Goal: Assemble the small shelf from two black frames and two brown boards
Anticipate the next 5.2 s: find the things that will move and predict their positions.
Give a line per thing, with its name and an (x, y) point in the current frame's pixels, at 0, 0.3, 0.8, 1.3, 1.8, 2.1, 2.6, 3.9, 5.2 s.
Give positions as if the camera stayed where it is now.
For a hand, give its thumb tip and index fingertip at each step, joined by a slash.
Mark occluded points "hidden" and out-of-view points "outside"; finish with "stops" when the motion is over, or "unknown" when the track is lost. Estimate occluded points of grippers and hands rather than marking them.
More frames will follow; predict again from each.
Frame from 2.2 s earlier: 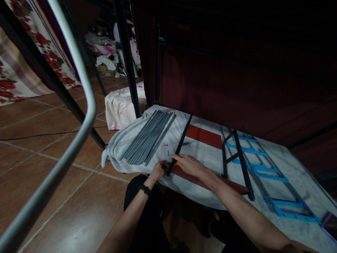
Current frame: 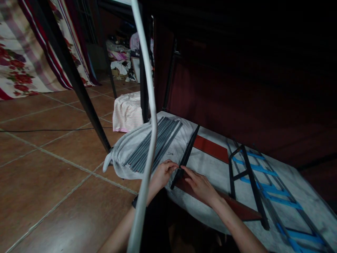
small metal screw: (177, 167) (176, 168) (178, 169) (183, 170) (183, 170) (182, 169) (180, 169) hidden (185, 172)
left hand: (176, 167)/(179, 170) (175, 169)/(179, 171) (179, 171)/(177, 169) stops
right hand: (187, 180)/(181, 167) (187, 179)/(181, 167) (187, 180)/(180, 167) (188, 178)/(184, 168) (187, 179)/(182, 173) (187, 178)/(182, 173) (187, 179)/(181, 173) (187, 180)/(183, 175) (188, 179)/(180, 167)

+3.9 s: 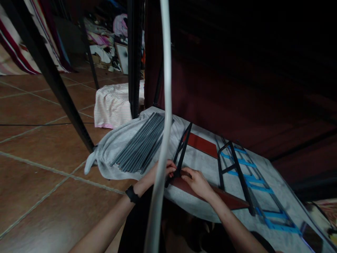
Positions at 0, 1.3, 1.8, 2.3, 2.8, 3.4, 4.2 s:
brown board: (209, 193) (215, 195) (214, 195) (216, 195) (215, 195) (214, 195) (210, 194)
right hand: (183, 177)/(178, 172) (183, 176)/(176, 165) (184, 175)/(180, 173) (184, 176)/(179, 172) (183, 176)/(178, 171) (183, 176)/(179, 172) (183, 176)/(177, 170)

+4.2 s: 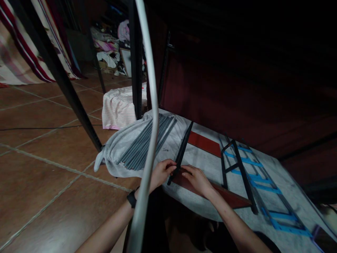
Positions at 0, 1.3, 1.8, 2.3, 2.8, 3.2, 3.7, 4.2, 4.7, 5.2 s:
brown board: (211, 191) (209, 190) (206, 189) (206, 189) (204, 189) (205, 188) (199, 189) stops

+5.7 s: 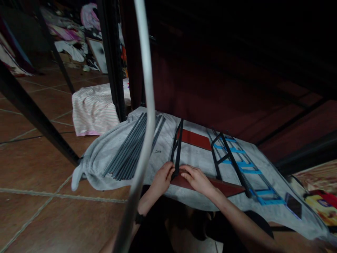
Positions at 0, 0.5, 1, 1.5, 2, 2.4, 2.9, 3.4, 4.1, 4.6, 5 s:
brown board: (207, 186) (212, 187) (214, 187) (218, 187) (219, 187) stops
black metal side frame: (177, 146) (179, 148) (180, 148) (182, 149) (184, 149) (185, 148) stops
left hand: (173, 169)/(175, 172) (175, 168)/(173, 171) (175, 168)/(173, 172) (176, 168)/(174, 172) (178, 169)/(176, 169) (179, 170)/(175, 168) (180, 168)/(175, 168) (180, 167)/(175, 171) (181, 168)/(175, 171) (184, 167)/(175, 173) (182, 165)/(175, 172)
right hand: (182, 174)/(177, 170) (184, 174)/(179, 166) (184, 174)/(181, 165) (186, 173)/(184, 174) (185, 173)/(184, 173) (186, 173)/(183, 172) (192, 174)/(190, 174) stops

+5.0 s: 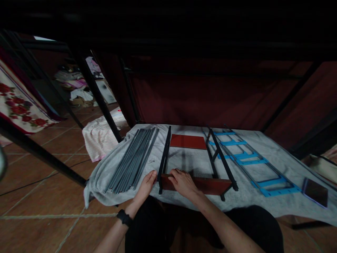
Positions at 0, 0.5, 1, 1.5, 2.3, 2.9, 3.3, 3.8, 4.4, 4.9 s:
right hand: (171, 178)/(170, 178) (170, 178)/(170, 178) (214, 178)/(210, 171) (236, 178)/(236, 185) (237, 179)/(239, 188) (235, 180)/(239, 189) (235, 180)/(237, 186) (234, 178)/(236, 186) (235, 178)/(236, 186) (236, 176)/(238, 186)

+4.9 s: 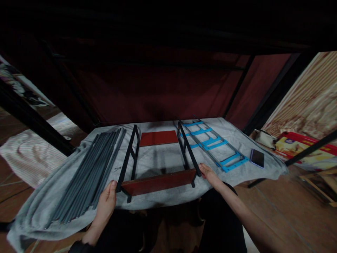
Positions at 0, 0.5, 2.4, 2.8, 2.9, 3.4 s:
black metal side frame: (129, 157) (128, 150) stops
left hand: (117, 183)/(118, 188) (112, 175)/(114, 184) (165, 131)/(163, 129) (163, 130)/(162, 129) (163, 130)/(162, 129) (167, 132)/(166, 133)
right hand: (198, 165)/(201, 173) (198, 156)/(199, 165) unknown

